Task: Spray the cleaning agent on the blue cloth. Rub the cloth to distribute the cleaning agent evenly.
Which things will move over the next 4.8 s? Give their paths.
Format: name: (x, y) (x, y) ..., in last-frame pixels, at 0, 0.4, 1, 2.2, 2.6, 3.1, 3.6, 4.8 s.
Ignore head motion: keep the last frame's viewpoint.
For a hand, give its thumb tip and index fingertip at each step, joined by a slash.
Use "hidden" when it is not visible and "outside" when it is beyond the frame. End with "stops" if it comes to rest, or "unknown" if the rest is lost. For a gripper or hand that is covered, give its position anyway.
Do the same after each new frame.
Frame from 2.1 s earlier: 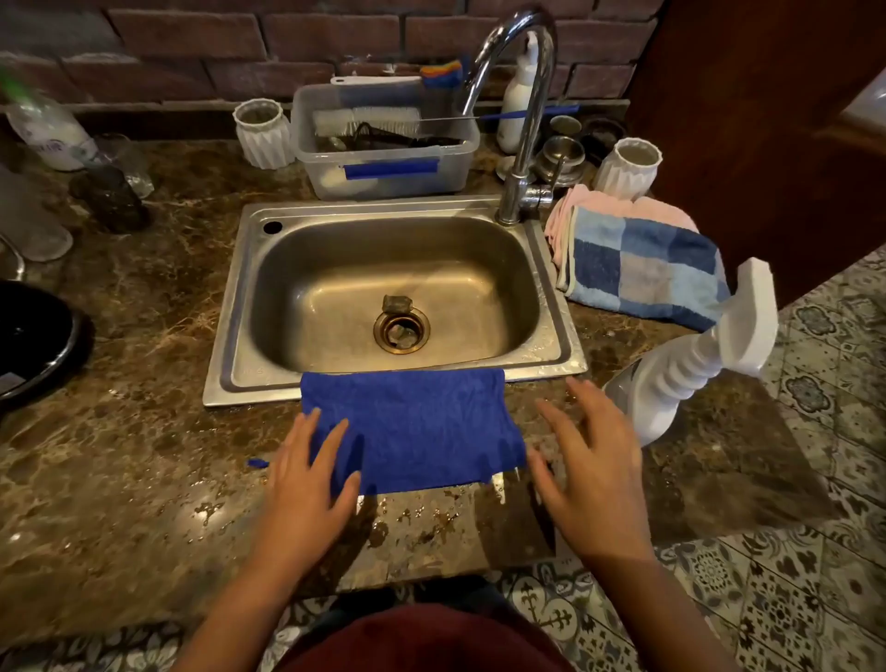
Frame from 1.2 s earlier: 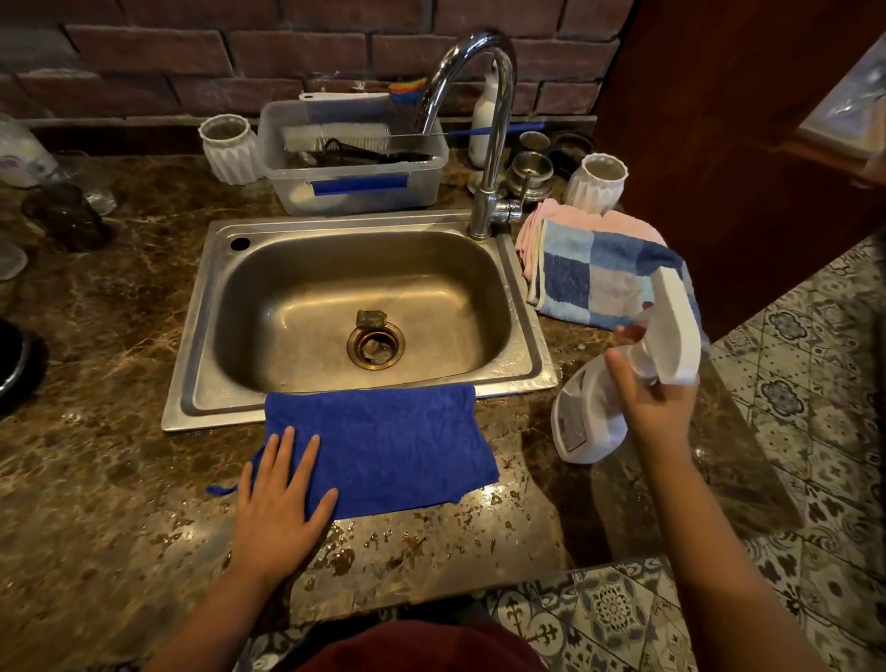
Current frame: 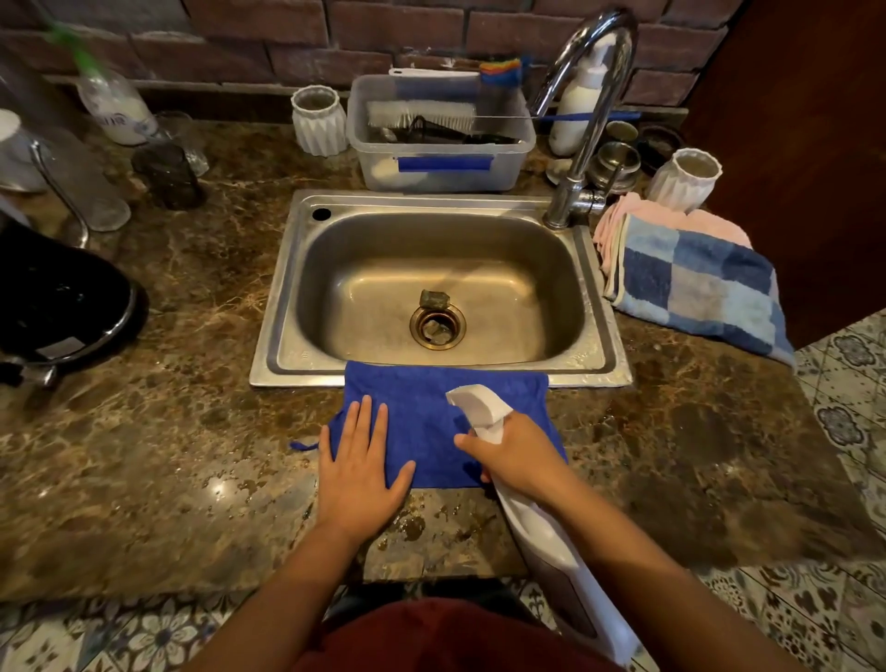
blue cloth: (438, 425) (438, 425) (438, 425) (438, 425) (438, 425) (438, 425) (441, 424) (496, 289)
white spray bottle: (543, 533) (539, 537) (554, 539) (725, 376) (725, 369) (734, 365) stops
left hand: (410, 458)/(376, 403) (410, 458)/(377, 402) (411, 457)/(377, 401) (416, 458)/(380, 400) (418, 458)/(388, 403) (386, 425)/(351, 372) (396, 380)/(406, 380) (515, 239)/(520, 253)
right hand: (456, 432)/(469, 428) (456, 435)/(470, 424) (478, 434)/(491, 424) (743, 305)/(760, 300) (714, 336)/(742, 319) (553, 420)/(581, 384) (478, 387)/(479, 368) (509, 242)/(502, 255)

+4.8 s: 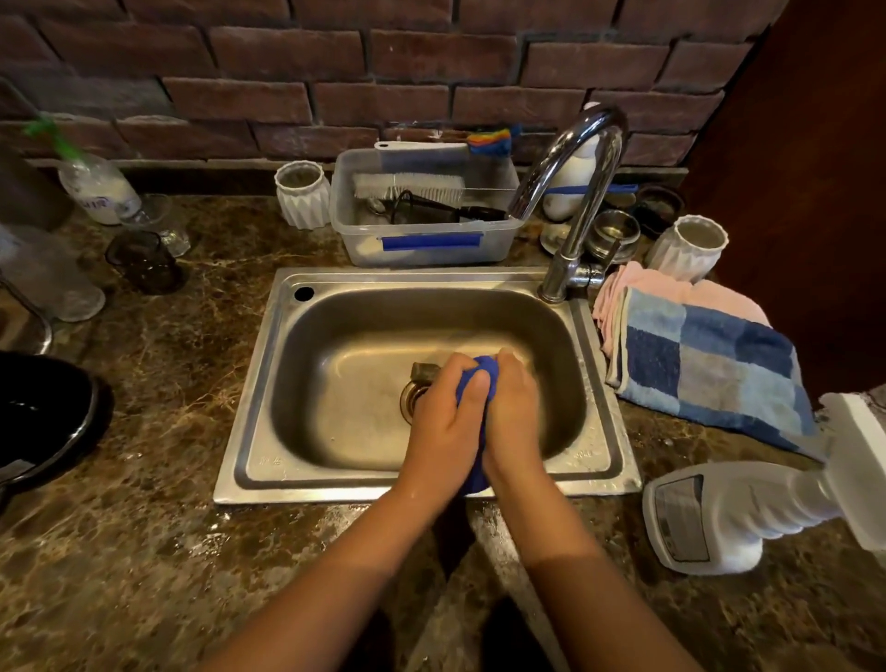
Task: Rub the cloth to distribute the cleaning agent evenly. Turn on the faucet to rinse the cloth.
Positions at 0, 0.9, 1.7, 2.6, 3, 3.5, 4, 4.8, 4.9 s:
blue cloth: (483, 395) (463, 364) (469, 337) (484, 334) (483, 327) stops
left hand: (494, 375)/(501, 390) (460, 314)/(482, 303) (447, 302)/(451, 287) (488, 326)/(472, 285) (485, 316)/(472, 278) stops
right hand: (493, 355)/(484, 376) (480, 316)/(460, 284) (489, 291)/(506, 257) (593, 278)/(614, 262) (610, 250)/(613, 258) (617, 250)/(614, 261) stops

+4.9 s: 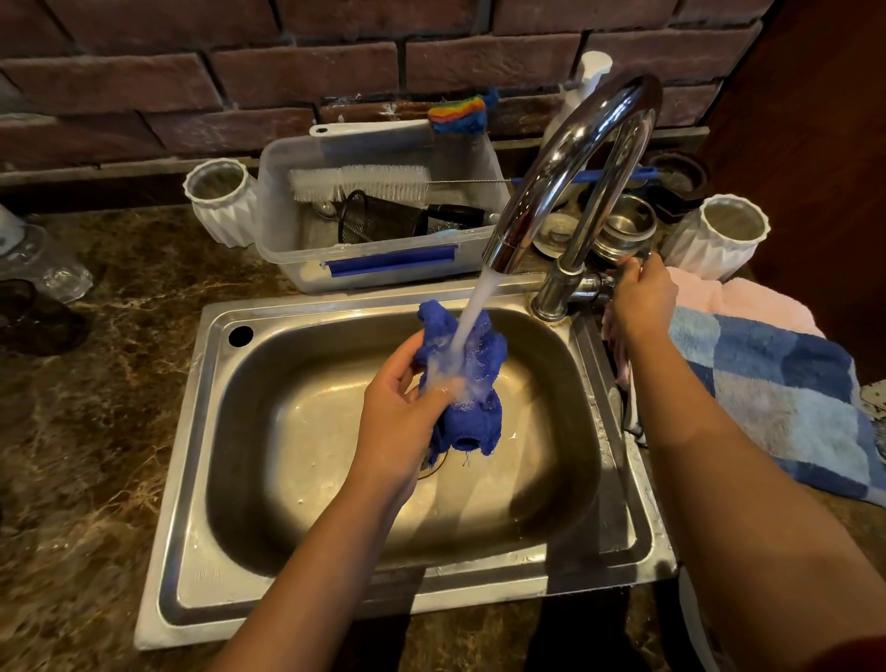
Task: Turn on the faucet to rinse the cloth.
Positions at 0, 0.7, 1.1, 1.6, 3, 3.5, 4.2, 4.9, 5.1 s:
blue cloth: (465, 374) (443, 403) (442, 362) (430, 407) (446, 364) (470, 368) (448, 354) (408, 347) (438, 387)
left hand: (463, 380)/(442, 329) (413, 375)/(416, 353) (455, 353)/(459, 336) (399, 336)/(417, 345) (426, 341)/(448, 333) (423, 348)/(442, 328) (462, 340)/(463, 338) (425, 324)/(442, 343) (387, 337)/(409, 313)
right hand: (634, 258)/(624, 269) (468, 370)/(469, 340) (456, 343)/(437, 330) (453, 366)/(462, 335) (393, 360)/(427, 305) (485, 311)/(464, 327) (456, 353)/(453, 344) (430, 337)/(426, 357) (474, 360)/(473, 335)

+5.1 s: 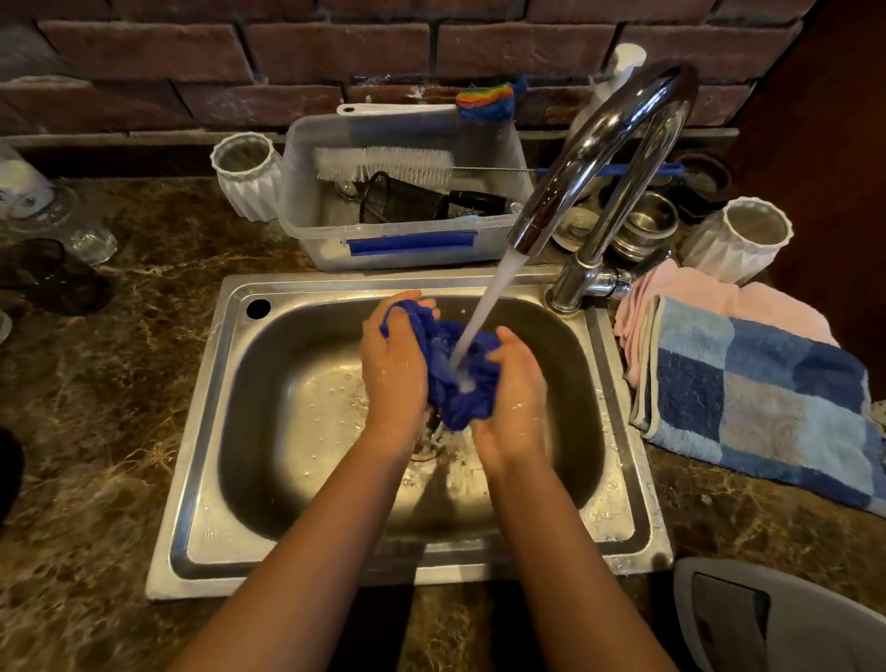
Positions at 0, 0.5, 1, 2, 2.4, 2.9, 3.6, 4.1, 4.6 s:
blue cloth: (451, 367) (444, 362) (459, 352) (467, 372) (470, 381) (433, 375) (441, 366) (451, 367) (458, 343)
left hand: (405, 315)/(428, 293) (466, 330)/(464, 338) (444, 316)/(455, 325) (464, 335)/(473, 353) (468, 349)/(478, 381) (454, 332)/(462, 357) (453, 333)/(465, 355) (473, 347)/(450, 304) (467, 330)/(458, 333)
right hand: (489, 344)/(489, 319) (459, 324)/(446, 324) (457, 325)/(443, 331) (471, 329)/(454, 338) (468, 333)/(450, 344) (450, 329)/(434, 344) (448, 344)/(432, 351) (458, 306)/(434, 317) (464, 340)/(457, 339)

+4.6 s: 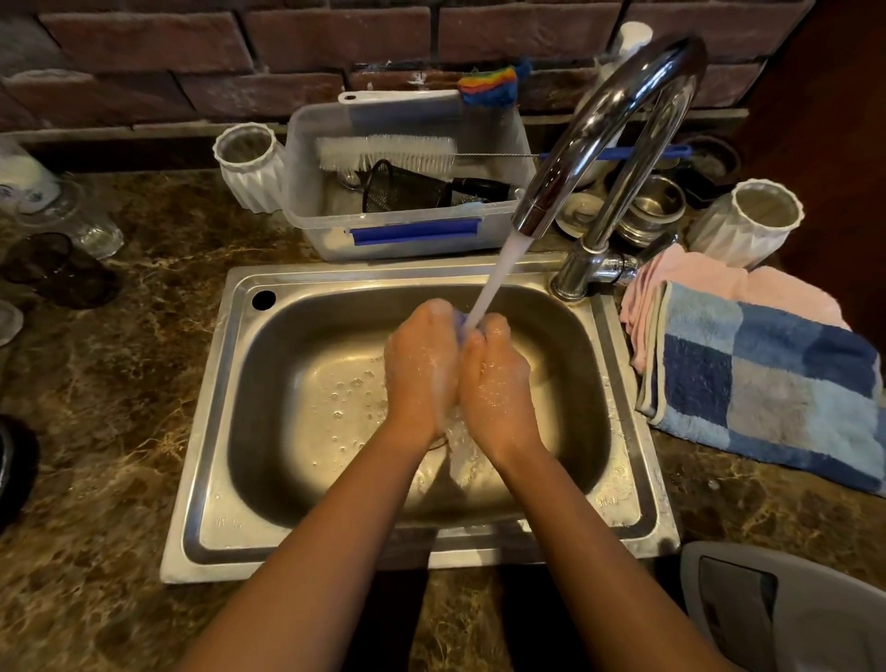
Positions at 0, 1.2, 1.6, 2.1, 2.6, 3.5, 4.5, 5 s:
blue cloth: (462, 330) (463, 357) (472, 398) (448, 360) (454, 347) (473, 356) (465, 357) (456, 320)
left hand: (471, 317)/(462, 321) (430, 314)/(465, 320) (457, 333)/(477, 354) (434, 340)/(455, 331) (420, 310)/(445, 307) (466, 322)/(456, 278) (416, 334)/(445, 326) (482, 312)/(467, 291)
right hand: (468, 326)/(461, 326) (425, 345)/(446, 306) (463, 296)/(456, 312) (467, 325)/(459, 304) (464, 312)/(465, 299) (485, 321)/(452, 322) (509, 316)/(489, 315) (475, 304)/(458, 293)

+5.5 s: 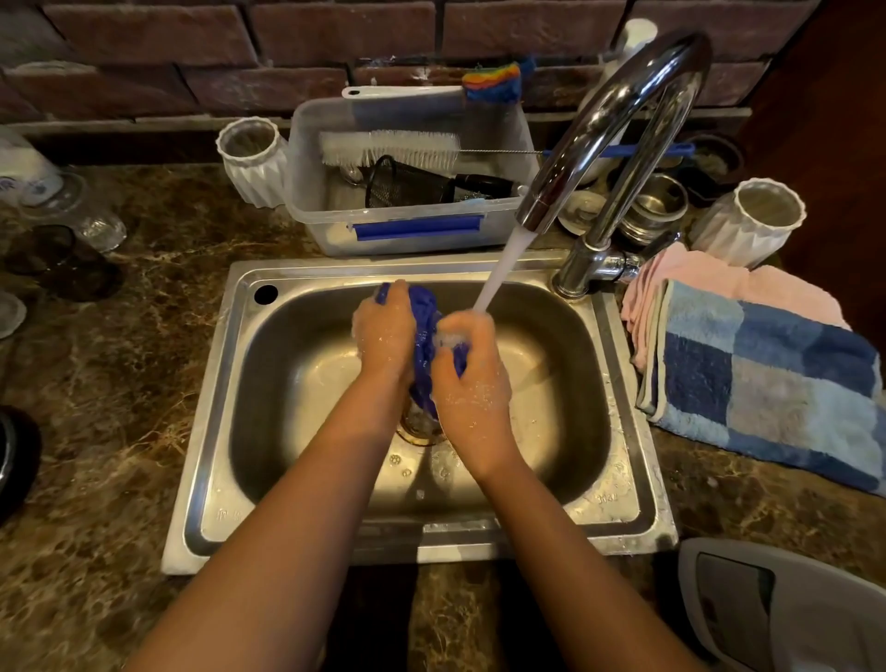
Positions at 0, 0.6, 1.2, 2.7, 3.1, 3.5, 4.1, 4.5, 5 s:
blue cloth: (428, 349) (461, 376) (468, 403) (475, 331) (488, 327) (473, 339) (461, 322) (469, 337) (462, 303)
left hand: (407, 278)/(421, 297) (467, 331)/(484, 333) (456, 310)/(468, 317) (495, 318)/(488, 292) (452, 307)/(468, 337) (457, 306)/(471, 289) (454, 288)/(469, 314) (444, 306)/(451, 280) (477, 296)/(475, 300)
right hand: (446, 333)/(438, 328) (476, 333)/(464, 322) (459, 327)/(452, 335) (487, 309)/(452, 302) (464, 326)/(450, 334) (521, 289)/(487, 276) (486, 298)/(457, 318) (509, 307)/(494, 290) (466, 277)/(460, 299)

